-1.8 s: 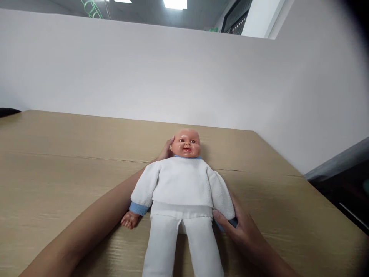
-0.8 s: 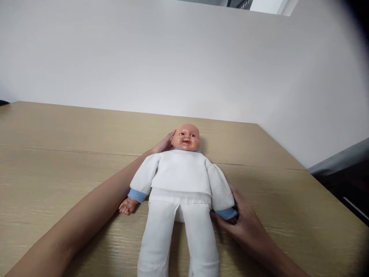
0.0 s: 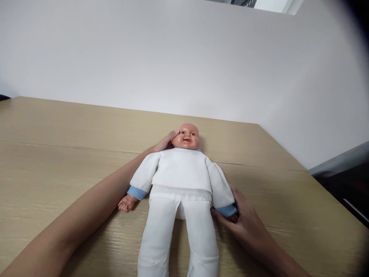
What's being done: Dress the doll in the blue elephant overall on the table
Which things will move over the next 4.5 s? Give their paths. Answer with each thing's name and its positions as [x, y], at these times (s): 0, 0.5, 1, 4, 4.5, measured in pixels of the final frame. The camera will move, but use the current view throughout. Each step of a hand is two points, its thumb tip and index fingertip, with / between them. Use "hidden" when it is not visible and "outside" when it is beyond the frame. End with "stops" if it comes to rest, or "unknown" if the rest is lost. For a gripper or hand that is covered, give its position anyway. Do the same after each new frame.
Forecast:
baby doll in white outfit: [181, 185] [181, 185] [181, 186] [183, 206] [183, 206]

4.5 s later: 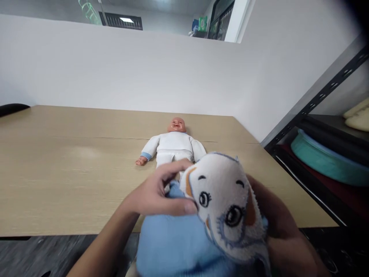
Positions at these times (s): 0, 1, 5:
blue elephant overall: [199, 235] [180, 141] [184, 151]
left hand: [193, 216]/[201, 183] [184, 126]/[182, 126] [172, 135]/[170, 142]
right hand: [241, 250]/[222, 198] [195, 101]/[204, 114] [197, 147]/[196, 156]

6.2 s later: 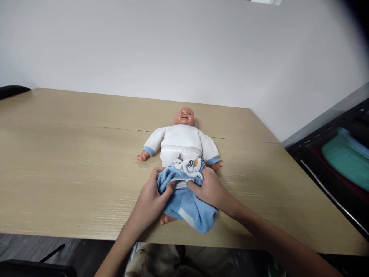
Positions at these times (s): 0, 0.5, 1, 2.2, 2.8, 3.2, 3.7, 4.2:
blue elephant overall: [187, 192] [187, 182] [185, 208] [181, 200] [181, 183] [184, 187] stops
left hand: [175, 180]/[170, 173] [174, 172]/[172, 171] [171, 196]/[166, 192] [159, 195]/[160, 189] [165, 176]/[168, 168] [160, 179]/[161, 165] [197, 175]/[190, 166] [195, 169]/[195, 168]
right hand: [188, 180]/[188, 178] [183, 169]/[192, 172] [178, 200]/[188, 198] [180, 198]/[177, 192] [182, 188]/[180, 170] [199, 179]/[196, 168] [201, 175]/[199, 162] [205, 185]/[196, 180]

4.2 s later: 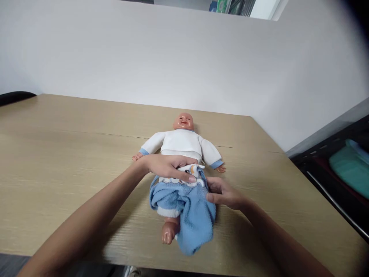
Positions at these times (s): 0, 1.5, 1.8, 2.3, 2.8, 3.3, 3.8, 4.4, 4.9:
blue elephant overall: [185, 202] [192, 199] [192, 200] [190, 200] [191, 197] [189, 194] [190, 190] [188, 191] [182, 213]
left hand: [196, 183]/[196, 182] [186, 215]/[197, 204] [190, 203]/[197, 198] [163, 218]/[187, 212] [179, 205]/[193, 205] [170, 212]/[186, 202] [183, 204]/[189, 200] [192, 200]/[200, 192] [189, 213]/[189, 201]
right hand: [206, 200]/[196, 193] [216, 196]/[210, 200] [214, 196]/[206, 198] [215, 198]/[201, 197] [218, 202]/[197, 197] [215, 206]/[199, 205] unknown

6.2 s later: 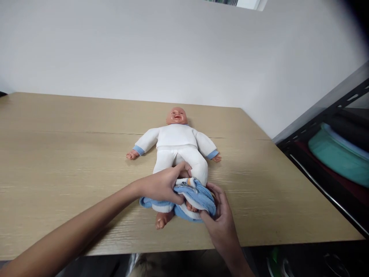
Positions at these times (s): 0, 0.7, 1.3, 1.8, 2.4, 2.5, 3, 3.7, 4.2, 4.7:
blue elephant overall: [184, 200] [182, 191] [176, 189] [175, 180] [178, 176] [177, 175] [176, 164] [181, 165] [182, 167] [181, 171]
left hand: [183, 203]/[193, 179] [182, 197]/[183, 189] [164, 191]/[168, 177] [160, 175]/[157, 169] [159, 158]/[156, 159] [159, 157]/[158, 158] [161, 142]/[159, 144] [171, 138]/[167, 141] [167, 148]/[162, 150] [163, 143]/[162, 149]
right hand: [199, 207]/[206, 185] [200, 197]/[200, 195] [202, 194]/[200, 184] [197, 167]/[196, 167] [197, 162]/[195, 162] [198, 162]/[196, 163] [195, 151]/[195, 149] [189, 146]/[190, 145] [199, 152]/[197, 155] [201, 148]/[198, 148]

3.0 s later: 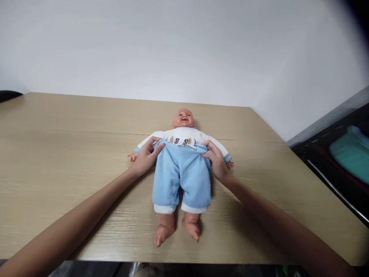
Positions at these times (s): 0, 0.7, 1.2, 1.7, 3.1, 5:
blue elephant overall: [182, 168] [187, 169] [187, 171] [186, 175] [186, 169] hidden
left hand: [166, 144]/[164, 146] [176, 140]/[172, 143] [172, 150]/[167, 152] [168, 145]/[167, 151] [172, 143]/[169, 147] unknown
right hand: [201, 155]/[202, 153] [195, 149]/[196, 148] [206, 156]/[203, 158] [208, 151]/[205, 151] [203, 144]/[204, 148] unknown

